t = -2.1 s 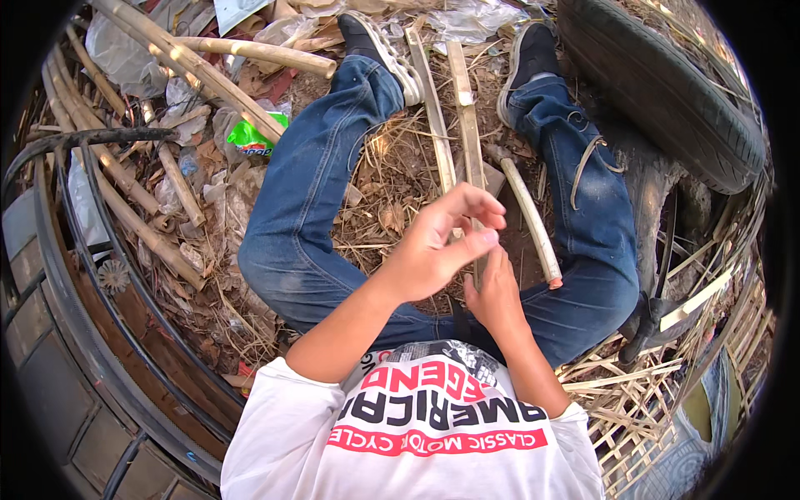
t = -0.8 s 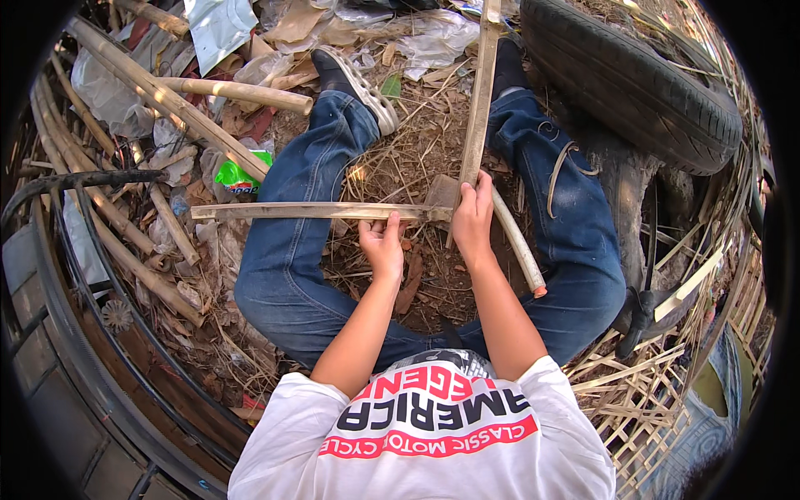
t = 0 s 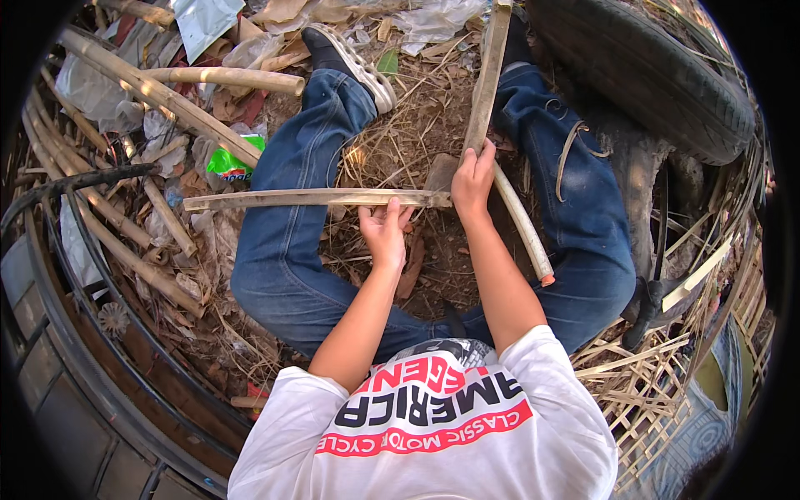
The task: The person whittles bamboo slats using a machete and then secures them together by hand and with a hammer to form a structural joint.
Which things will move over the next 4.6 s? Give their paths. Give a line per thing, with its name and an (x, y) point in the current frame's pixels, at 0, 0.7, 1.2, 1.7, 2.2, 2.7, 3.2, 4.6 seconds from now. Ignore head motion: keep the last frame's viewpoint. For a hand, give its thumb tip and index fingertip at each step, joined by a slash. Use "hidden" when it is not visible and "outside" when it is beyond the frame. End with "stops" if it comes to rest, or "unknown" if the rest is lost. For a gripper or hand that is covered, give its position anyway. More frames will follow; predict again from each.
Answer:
bamboo slat: (316, 197) (314, 195) (320, 193) (325, 193) (327, 194) (327, 193) (336, 193) (340, 196)
bamboo slat with a node: (484, 92) (460, 82) (457, 86) (457, 94) (458, 97) (458, 96) (463, 103) (465, 104)
left hand: (393, 198)/(381, 192) (423, 212)/(441, 182) (426, 208)/(450, 185) (443, 212)/(455, 184) (448, 205)/(453, 183) (449, 205)/(459, 182) (450, 201)/(456, 180) (441, 196)/(450, 177)
right hand: (471, 148)/(479, 137) (457, 149)/(468, 136) (470, 169)/(475, 144) (461, 203)/(466, 189) (459, 200)/(462, 191) (458, 197)/(473, 183) (514, 338)/(524, 335) (560, 288)/(558, 287)

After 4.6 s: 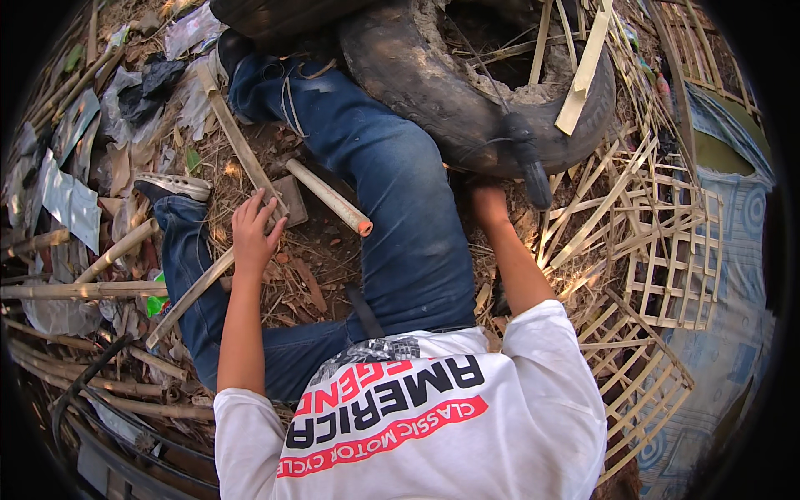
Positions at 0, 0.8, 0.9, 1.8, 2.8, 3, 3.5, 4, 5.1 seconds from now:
small metal nail: hidden hidden hidden hidden hidden hidden hidden (436, 212) (295, 202)
right hand: (477, 197)/(475, 197) (472, 194)/(472, 191) (471, 194)/(470, 190) (454, 192)/(453, 191) (451, 180)/(460, 188) (451, 175)/(460, 187) (456, 195)/(461, 192) (436, 223)/(446, 182) (296, 200)/(298, 199)

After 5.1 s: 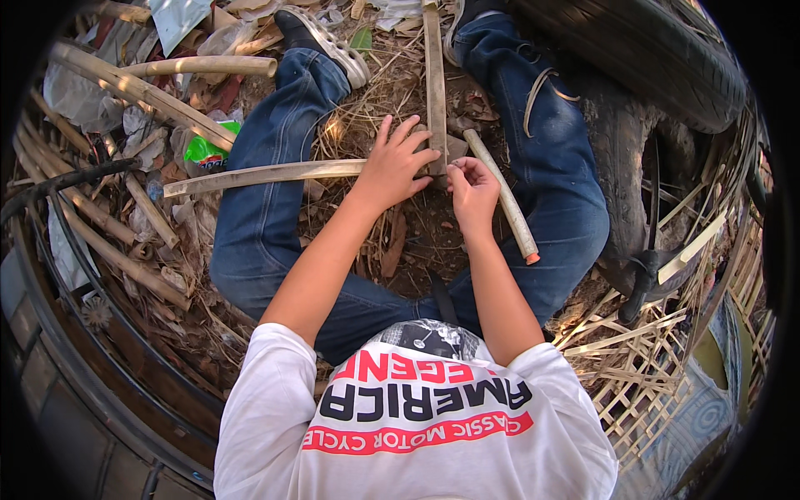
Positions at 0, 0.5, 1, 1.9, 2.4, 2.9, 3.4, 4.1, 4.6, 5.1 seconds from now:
right hand: (451, 166)/(453, 166) (442, 168)/(443, 166) (443, 169)/(443, 164) (446, 162)/(445, 166) (448, 162)/(444, 164) (448, 161)/(445, 163) (448, 160)/(446, 165) (445, 160)/(443, 164) (440, 162)/(442, 165) (487, 197)/(505, 176)

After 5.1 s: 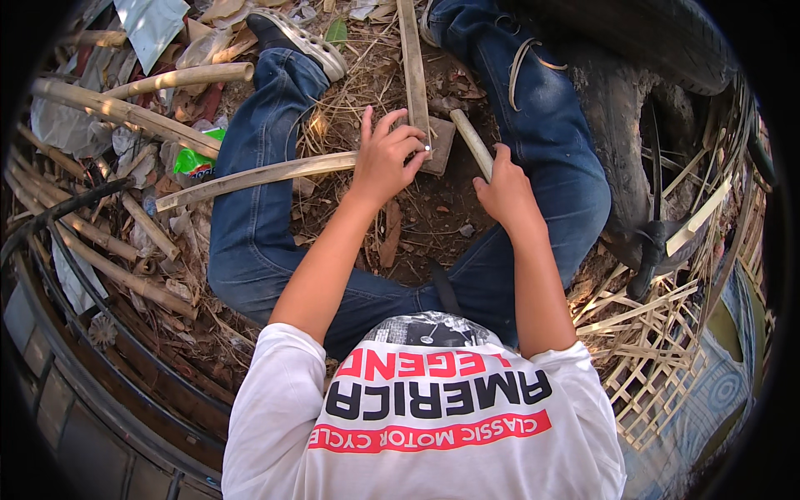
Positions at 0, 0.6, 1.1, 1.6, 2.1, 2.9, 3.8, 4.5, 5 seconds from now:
bamboo slat: (290, 169) (287, 172) (287, 170) (287, 170) (286, 171) (285, 172) (264, 158) outside hidden
bamboo slat with a node: (412, 62) (410, 65) (410, 63) (412, 63) (410, 60) (409, 66) (414, 51) (438, 74) (476, 4)
hammer with a pale handle: (488, 166) (488, 191) (480, 211) (467, 216) (466, 216) (467, 172) (478, 171) stops
small metal nail: (428, 149) (427, 151) (427, 150) hidden hidden (411, 130) hidden hidden hidden
left hand: (424, 155)/(417, 153) (423, 155)/(419, 152) (422, 155)/(418, 151) (421, 157)/(419, 149) (422, 157)/(420, 148) (415, 139)/(410, 136) (340, 159)/(339, 143) (395, 44)/(402, 35) (426, 34)/(371, 5)
right hand: (480, 177)/(497, 155) (474, 210)/(480, 224) (462, 235)/(472, 244) (452, 247)/(462, 253) (454, 246)/(464, 252) (457, 184)/(474, 167) (422, 169)/(428, 141) (448, 127)/(461, 105) (572, 72)/(586, 56)

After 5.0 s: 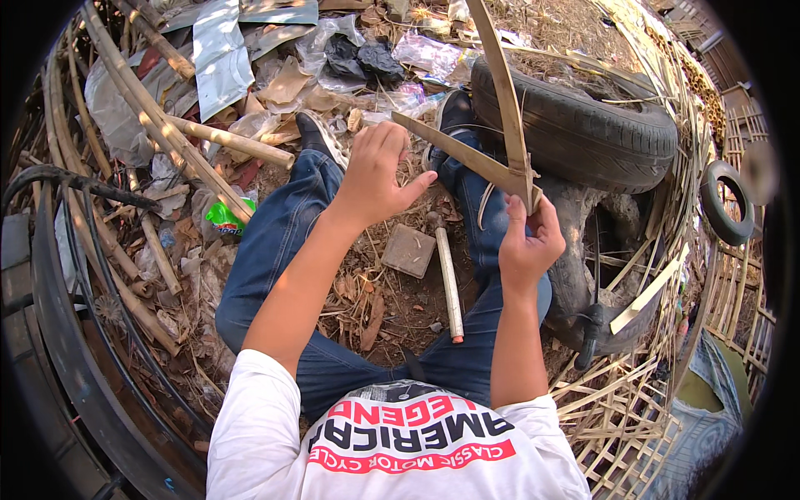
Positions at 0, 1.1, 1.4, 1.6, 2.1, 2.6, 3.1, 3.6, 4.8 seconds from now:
bamboo slat: (505, 87) (400, 169) (410, 179) (410, 182) (414, 175) (403, 179) (387, 182) (396, 185) (396, 183)
bamboo slat with a node: (462, 152) (293, 256) (301, 259) (303, 256) (302, 248) (303, 249) (297, 253) (293, 258) (285, 264)
left hand: (430, 173)/(403, 149) (278, 247)/(270, 235) (295, 257)/(287, 243) (311, 263)/(296, 242) (320, 261)/(293, 240) (320, 262)/(296, 239) (320, 265)/(297, 240) (313, 270)/(286, 246) (303, 274)/(276, 250)
right hand: (514, 198)/(525, 187) (412, 248)/(401, 254) (411, 255)/(401, 260) (412, 256)/(406, 260) (412, 250)/(412, 248) (409, 251)/(414, 255) (409, 262)/(414, 266) (414, 253)/(415, 260) (413, 252)/(410, 257)

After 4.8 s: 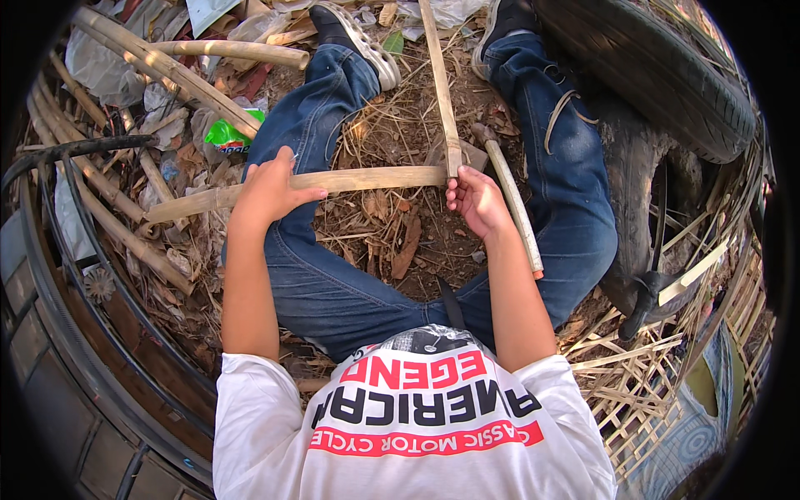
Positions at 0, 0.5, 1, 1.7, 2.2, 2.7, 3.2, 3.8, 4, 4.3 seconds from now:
bamboo slat: (441, 82) (444, 64) (443, 63) (444, 64) (446, 62) (460, 62) (459, 66) (458, 74) stops
bamboo slat with a node: (300, 184) (311, 170) (311, 169) (315, 163) (318, 161) (320, 158) (323, 159) (330, 136) stops
small metal nail: hidden (319, 142) hidden hidden (327, 139) hidden hidden hidden hidden (448, 132)
square brown block: (456, 159) (449, 174) stops
left hand: (323, 195)/(288, 167) (346, 178)/(311, 152) (352, 175)/(314, 149) (350, 169)/(315, 150) (354, 168)/(320, 151) (354, 167)/(322, 150) (419, 165)/(407, 129) (421, 156)/(405, 122) (435, 156)/(422, 121) (454, 160)/(450, 129)
right hand: (460, 168)/(456, 173) (467, 145)/(463, 149) (467, 141)/(464, 149) (467, 145)/(464, 155) (470, 146)/(471, 156) (467, 150)/(468, 156) (466, 152)/(469, 135) (462, 152)/(466, 136) stops

